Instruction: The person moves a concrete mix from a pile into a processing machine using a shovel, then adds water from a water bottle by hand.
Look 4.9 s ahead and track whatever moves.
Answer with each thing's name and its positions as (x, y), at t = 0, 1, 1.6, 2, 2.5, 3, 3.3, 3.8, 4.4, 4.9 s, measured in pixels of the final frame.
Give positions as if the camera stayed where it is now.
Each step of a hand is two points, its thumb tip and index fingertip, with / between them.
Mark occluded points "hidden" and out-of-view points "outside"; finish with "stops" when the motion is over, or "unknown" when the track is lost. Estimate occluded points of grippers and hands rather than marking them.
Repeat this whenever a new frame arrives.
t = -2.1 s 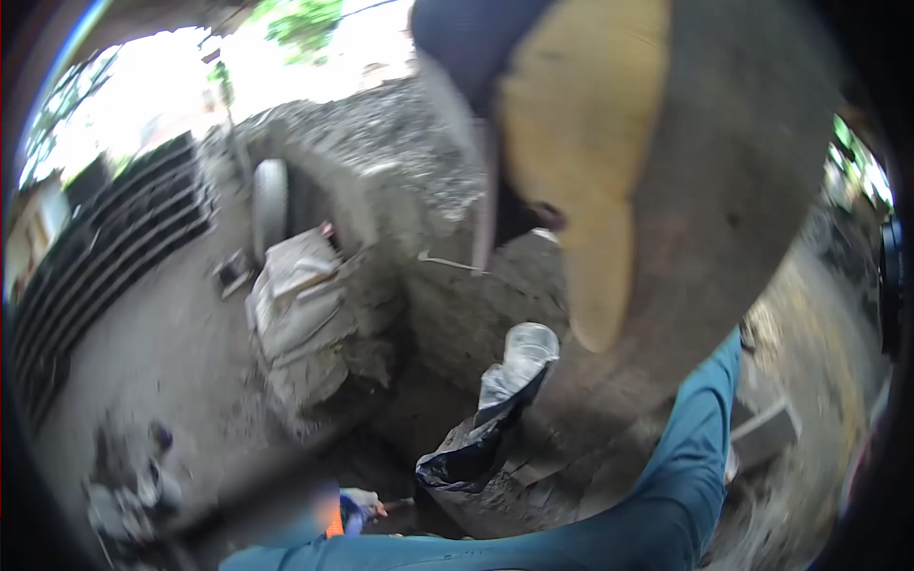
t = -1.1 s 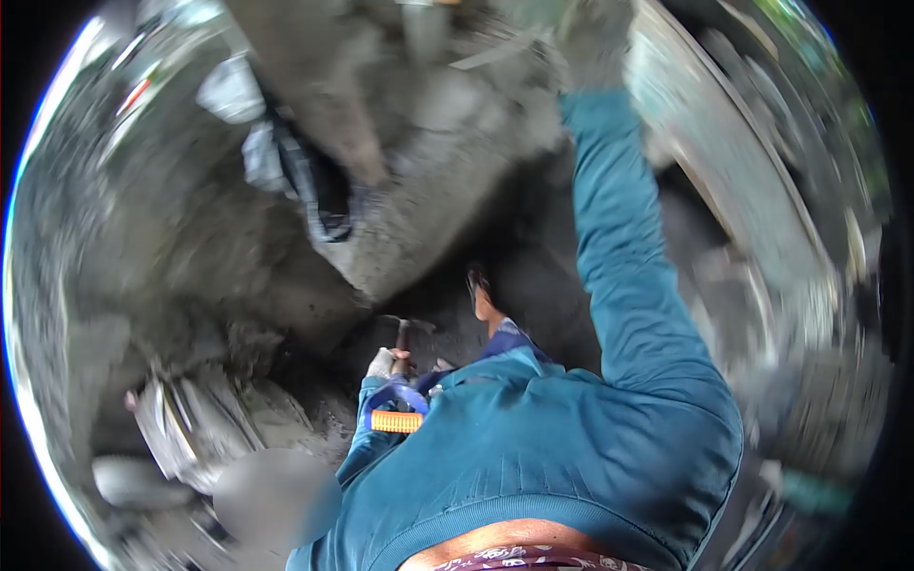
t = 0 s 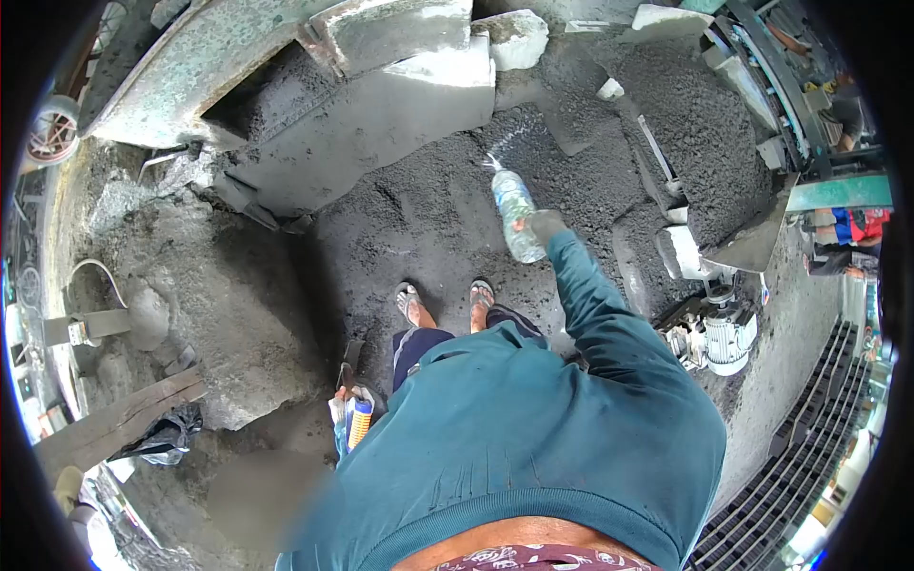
shovel with blue and orange handle: (347, 385) (337, 366) (356, 369) (350, 380) (377, 370) (376, 350) (358, 314) (347, 271) (372, 198) (370, 193)
clear plastic water bottle: (517, 216) (634, 224) (653, 259) (649, 251) (597, 249) (597, 194) (570, 139) (557, 62) (567, 33) (570, 114)
left hand: (340, 387)/(348, 388) (338, 366)/(342, 371) (356, 372)/(360, 379) (361, 366)/(365, 374) (383, 356)/(388, 364) (381, 339)/(387, 346) (369, 304)/(375, 311) (352, 257)/(358, 264) (367, 204)/(372, 210) (360, 198)/(359, 204)
right hand: (519, 236)/(528, 221) (629, 227)/(646, 228) (645, 260)/(664, 255) (648, 263)/(663, 262) (602, 258)/(612, 252) (604, 205)/(613, 200) (570, 142)/(566, 144) (555, 55)/(553, 62) (563, 27)/(567, 39) (564, 110)/(575, 127)

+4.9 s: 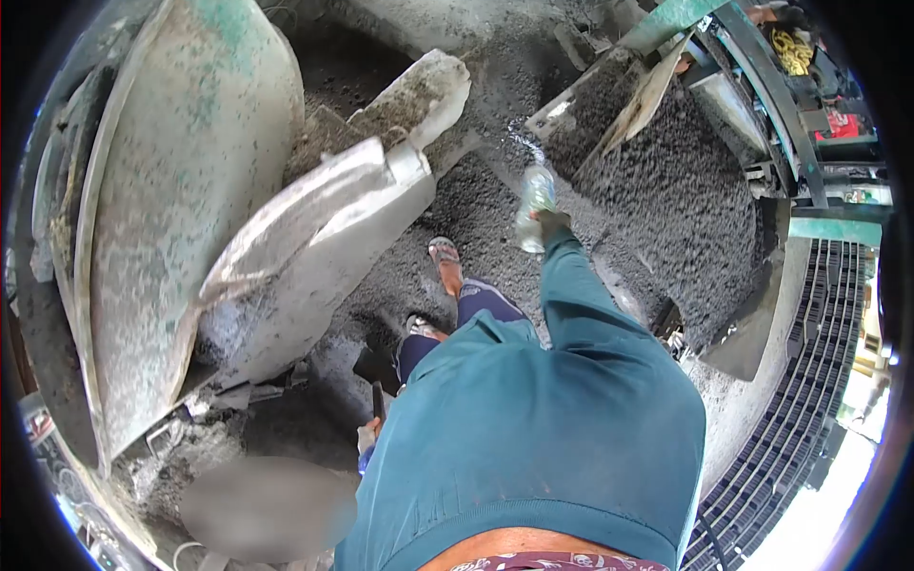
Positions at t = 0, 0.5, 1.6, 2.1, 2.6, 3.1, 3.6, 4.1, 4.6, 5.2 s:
shovel with blue and orange handle: (377, 403) (374, 441) (415, 441) (412, 439) (394, 446) (377, 441) (430, 473) (481, 500) (529, 520) (457, 570)
clear plastic water bottle: (536, 206) (541, 276) (670, 354) (664, 349) (622, 315) (614, 409) (633, 556) outside outside hidden
left hand: (371, 410)/(376, 422) (372, 439)/(374, 457) (407, 440)/(413, 439) (404, 440)/(408, 438) (385, 444)/(391, 444) (394, 406)/(398, 409) (577, 418)/(572, 421) (524, 535)/(518, 534) (497, 535)/(493, 531) outside
right hand: (530, 210)/(544, 215) (546, 287)/(556, 278) (669, 355)/(679, 350) (661, 355)/(671, 347) (627, 311)/(635, 303) (605, 427)/(612, 417) (601, 568)/(627, 551) outside outside outside

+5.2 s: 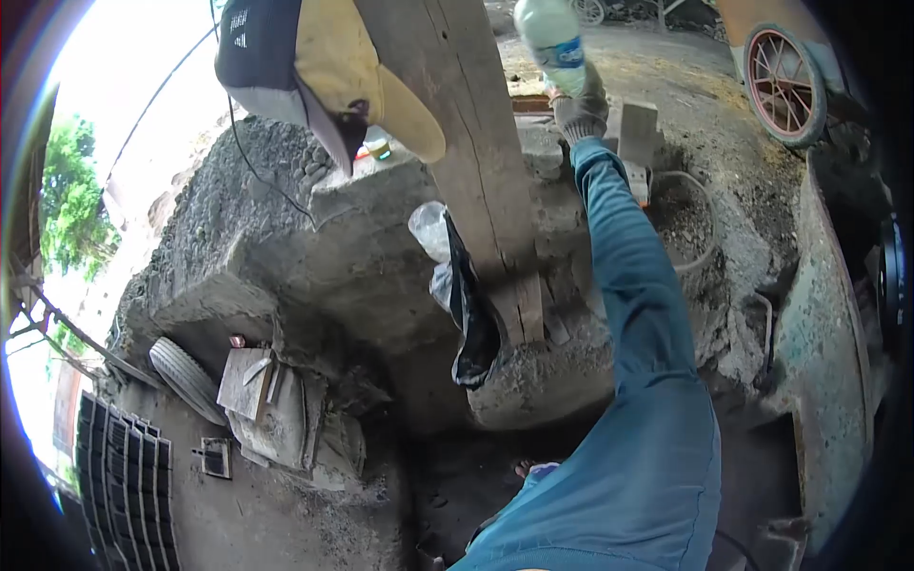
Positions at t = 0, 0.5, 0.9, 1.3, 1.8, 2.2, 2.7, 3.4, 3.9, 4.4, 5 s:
shovel with blue and orange handle: (426, 557) (451, 546) (461, 558) outside outside outside outside outside outside outside outside
clear plastic water bottle: (554, 43) (526, 98) (529, 107) hidden hidden hidden hidden hidden hidden hidden hidden
left hand: (424, 497)/(433, 501) (437, 505)/(448, 506) (440, 544)/(452, 544) outside outside/(514, 570) outside outside outside outside outside outside
right hand: (558, 86)/(582, 59) (536, 104)/(542, 87) (553, 107)/(559, 100) (603, 269)/(622, 229) outside outside outside outside outside outside (422, 568)/(417, 568)

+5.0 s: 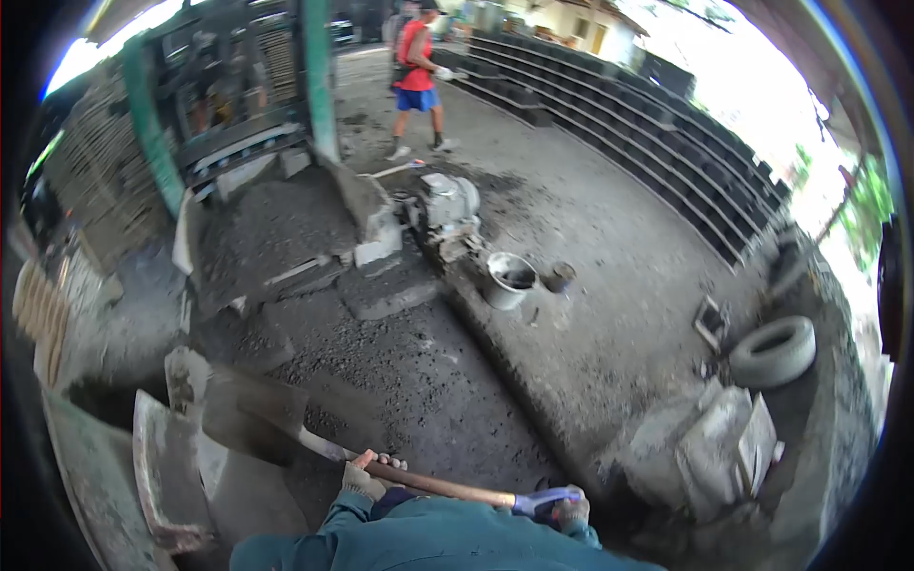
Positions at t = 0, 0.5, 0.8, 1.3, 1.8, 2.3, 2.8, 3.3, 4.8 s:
shovel with blue and orange handle: (386, 473) (393, 442) (400, 428) (376, 379) (374, 383) (357, 351) (301, 271) (340, 264) (361, 202)
left hand: (367, 449)/(373, 458) (367, 423)/(382, 420) (399, 420)/(407, 420) (339, 320)/(344, 328) (331, 327)/(345, 340) (325, 335)/(357, 339) (274, 245)/(297, 251) (330, 231)/(330, 242) (330, 195)/(350, 200)
right hand: (562, 498)/(565, 492) (546, 493)/(552, 486) (532, 516)/(532, 510) (545, 474)/(536, 479) (541, 482)/(531, 485) (541, 466)/(536, 471) (420, 368)/(418, 374) (499, 366)/(498, 361) (573, 184)/(598, 174)

